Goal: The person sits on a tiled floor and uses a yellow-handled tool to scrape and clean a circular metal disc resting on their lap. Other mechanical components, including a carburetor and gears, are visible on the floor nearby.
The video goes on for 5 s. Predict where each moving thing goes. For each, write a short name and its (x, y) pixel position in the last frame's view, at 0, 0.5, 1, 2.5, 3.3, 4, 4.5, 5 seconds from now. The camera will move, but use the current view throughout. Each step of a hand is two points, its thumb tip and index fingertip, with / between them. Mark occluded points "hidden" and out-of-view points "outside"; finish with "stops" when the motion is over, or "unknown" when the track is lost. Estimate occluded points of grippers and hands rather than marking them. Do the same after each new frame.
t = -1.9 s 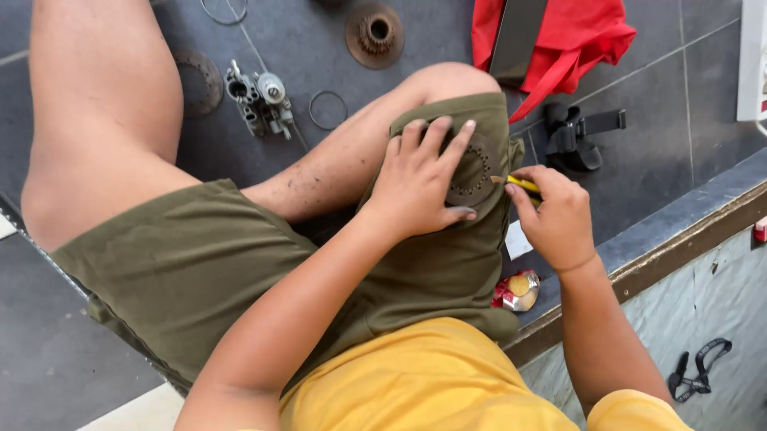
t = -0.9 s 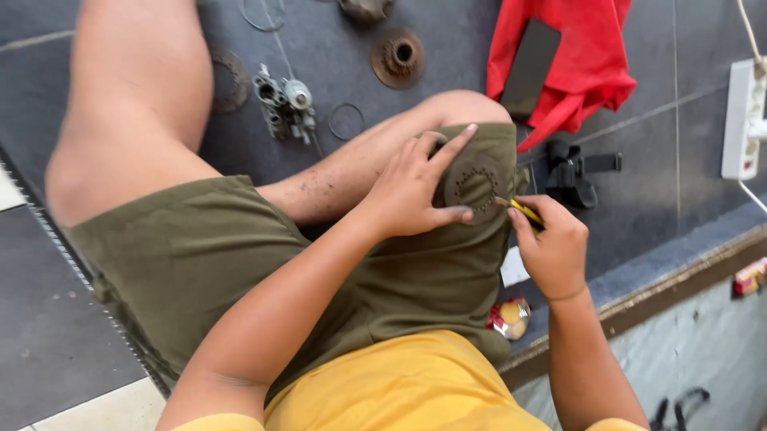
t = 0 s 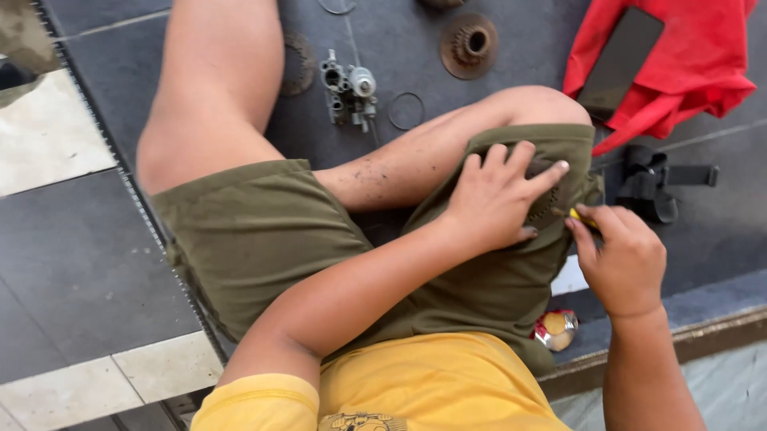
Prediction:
toothed metal clutch disc: (538, 194) (524, 200) (523, 192) (523, 192) (523, 189) (525, 189) (524, 199) (527, 193)
yellow-handled utility knife: (581, 217) (571, 215) (569, 212) (571, 206) (564, 212) (566, 212) (573, 226) (559, 227)
left hand: (524, 226)/(562, 162) (507, 233)/(547, 162) (506, 229)/(545, 158) (504, 227)/(543, 158) (505, 223)/(544, 157) (510, 226)/(545, 158) (499, 238)/(540, 165) (505, 233)/(541, 157)
right hand: (575, 222)/(582, 212) (566, 219)/(573, 214) (563, 213)/(572, 210) (566, 207)/(573, 204) (560, 213)/(566, 211) (557, 215)/(567, 210) (559, 224)/(567, 222) (551, 229)/(560, 228)

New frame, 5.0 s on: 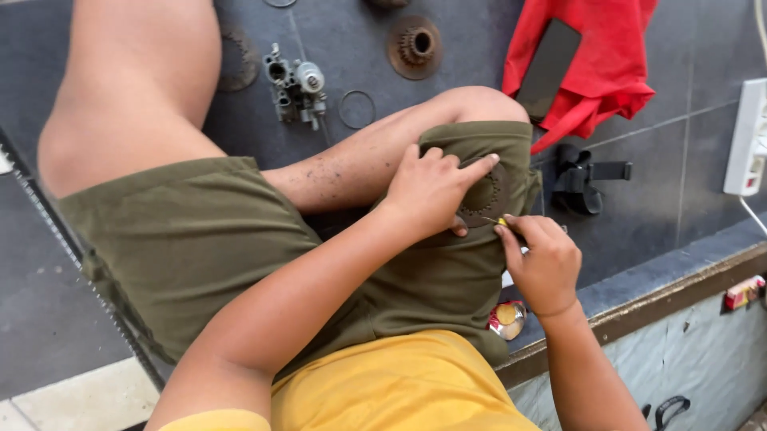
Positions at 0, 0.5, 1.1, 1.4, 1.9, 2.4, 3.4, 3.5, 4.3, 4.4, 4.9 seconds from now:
yellow-handled utility knife: (507, 224) (523, 216) (519, 213) (512, 224) (519, 213) (504, 224) (506, 227) (515, 216) (520, 206) (508, 221) (523, 199)
right hand: (500, 226)/(507, 225) (512, 217)/(523, 216) (510, 216)/(520, 214) (502, 227)/(512, 224) (511, 216)/(519, 211) (495, 227)/(502, 224) (500, 232)/(507, 226) (506, 218)/(514, 212) (513, 211)/(519, 207) (503, 223)/(507, 219) (519, 201)/(527, 198)

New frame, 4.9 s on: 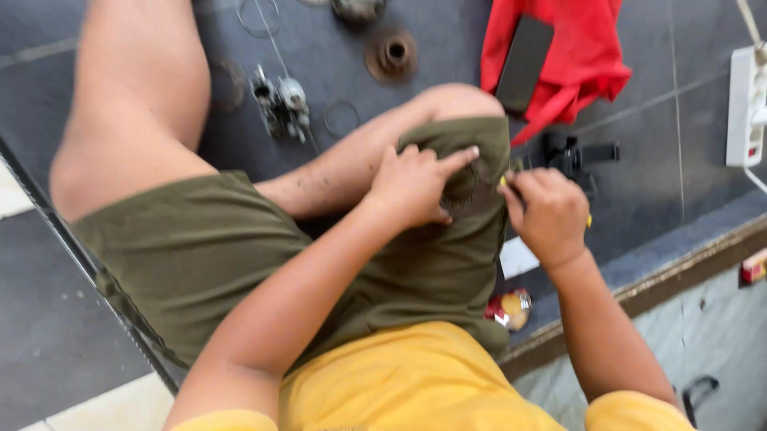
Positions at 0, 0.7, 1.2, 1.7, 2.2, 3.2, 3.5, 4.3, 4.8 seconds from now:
toothed metal clutch disc: (458, 184) (461, 188) (468, 183) (463, 187) (466, 184) (468, 177) (470, 179) (472, 183) (471, 176)
yellow-handled utility knife: (508, 183) (514, 186) (503, 202) (506, 189) (499, 203) (496, 206) (502, 206) (517, 191) (497, 202)
left hand: (446, 222)/(468, 151) (447, 222)/(471, 155) (452, 218)/(480, 147) (449, 221)/(474, 152) (450, 222)/(474, 150) (448, 220)/(485, 146) (453, 218)/(489, 149) (455, 221)/(491, 154) (455, 216)/(490, 147)
right hand: (505, 186)/(512, 182) (510, 187)/(513, 182) (502, 205)/(505, 200) (504, 192)/(507, 185) (496, 210)/(500, 203) (490, 211)/(495, 205) (494, 210)/(500, 204) (506, 191)/(515, 189) (490, 207)/(497, 202)

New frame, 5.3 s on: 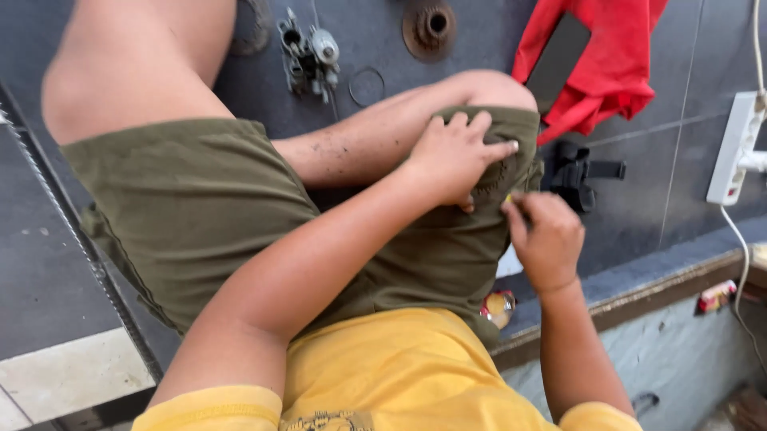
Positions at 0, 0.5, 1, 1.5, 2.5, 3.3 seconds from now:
toothed metal clutch disc: (489, 170) (487, 169) (488, 171) (483, 168) (444, 150) (495, 187)
yellow-handled utility knife: (513, 200) (522, 191) (530, 192) (508, 198) (547, 224) (541, 208)
left hand: (464, 210)/(511, 145) (466, 208)/(508, 145) (465, 214)/(512, 147) (461, 208)/(505, 142) (436, 197)/(443, 112) (483, 225)/(516, 156)
right hand: (505, 204)/(514, 202) (510, 194)/(520, 190) (517, 193)/(525, 191) (499, 203)/(508, 198) (578, 196)/(567, 190) (531, 208)/(532, 201)

